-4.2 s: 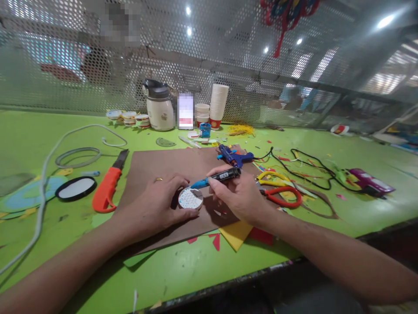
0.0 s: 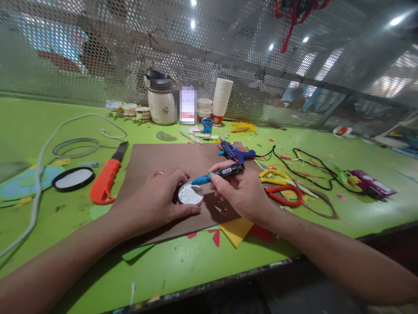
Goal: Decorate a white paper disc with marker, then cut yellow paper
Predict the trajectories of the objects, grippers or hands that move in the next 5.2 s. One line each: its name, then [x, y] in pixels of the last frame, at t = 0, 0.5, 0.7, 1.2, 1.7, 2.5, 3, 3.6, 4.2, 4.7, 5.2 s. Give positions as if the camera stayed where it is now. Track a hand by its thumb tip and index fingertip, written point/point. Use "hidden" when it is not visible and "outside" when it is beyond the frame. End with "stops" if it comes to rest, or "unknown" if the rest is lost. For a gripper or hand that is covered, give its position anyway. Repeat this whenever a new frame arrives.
black marker with blue tip: [217, 175] [215, 178] [222, 168] [228, 154] [222, 116] [206, 115] [216, 106] [239, 147] [218, 170] [214, 175] [212, 176]
left hand: [201, 208]/[189, 190] [200, 207]/[189, 188] [199, 207]/[188, 191] [190, 205]/[188, 188] [189, 206]/[188, 189] [186, 211]/[189, 192] [185, 208]/[188, 193] [195, 207]/[191, 188] [199, 210]/[192, 191] stops
right hand: [211, 178]/[209, 176] [207, 181]/[207, 179] [215, 171]/[214, 170] [225, 154]/[220, 148] [216, 112]/[215, 114] [200, 112]/[203, 113] [215, 97]/[217, 99] [241, 133]/[241, 145] [214, 164]/[216, 168] [210, 176]/[210, 177] [207, 177]/[208, 179]

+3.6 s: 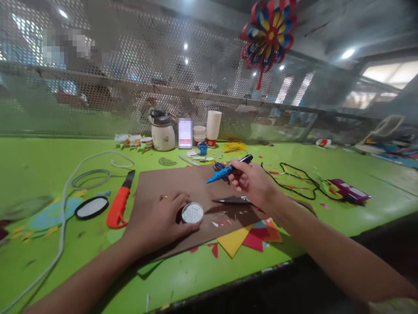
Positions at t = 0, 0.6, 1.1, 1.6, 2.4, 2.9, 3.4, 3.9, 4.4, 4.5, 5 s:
black marker with blue tip: [229, 170] [213, 191] [211, 195] [210, 197] [211, 195] [211, 195] [212, 194] [211, 195] [213, 193] [214, 193] [212, 197]
right hand: [229, 160]/[231, 169] [210, 186]/[213, 189] [207, 196]/[208, 197] [205, 197]/[206, 199] [207, 196]/[208, 197] [206, 196]/[207, 199] [208, 194]/[209, 197] [207, 196]/[208, 199] [209, 193]/[210, 195] [210, 192]/[211, 195] [207, 197]/[208, 200]

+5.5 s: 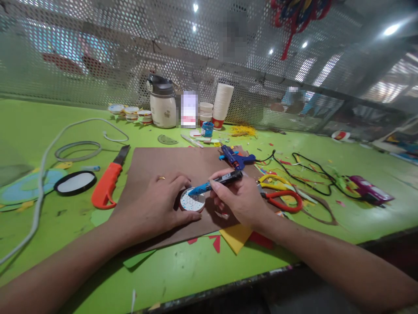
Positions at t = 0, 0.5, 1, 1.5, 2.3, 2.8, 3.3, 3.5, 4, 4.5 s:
black marker with blue tip: [216, 183] [219, 181] [217, 181] [220, 179] [223, 178] [216, 181] stops
right hand: [210, 183]/[211, 187] [214, 179]/[215, 181] [211, 182]/[213, 185] [216, 178]/[217, 179] [218, 176]/[216, 176] [210, 184]/[210, 182] stops

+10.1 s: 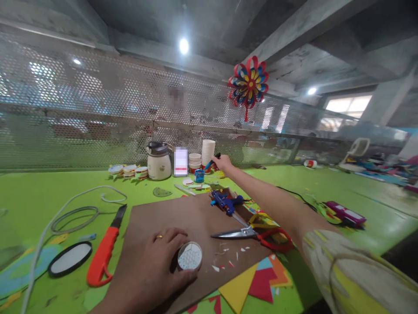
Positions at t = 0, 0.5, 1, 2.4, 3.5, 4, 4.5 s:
black marker with blue tip: [212, 162] [213, 161] [227, 172] [212, 232] stops
left hand: [190, 270]/[190, 248] [191, 272]/[191, 250] [199, 270]/[193, 248] [202, 278]/[195, 248] stops
right hand: [209, 158]/[210, 158] [211, 156]/[212, 157] [230, 166]/[224, 169] [206, 234]/[208, 233] stops

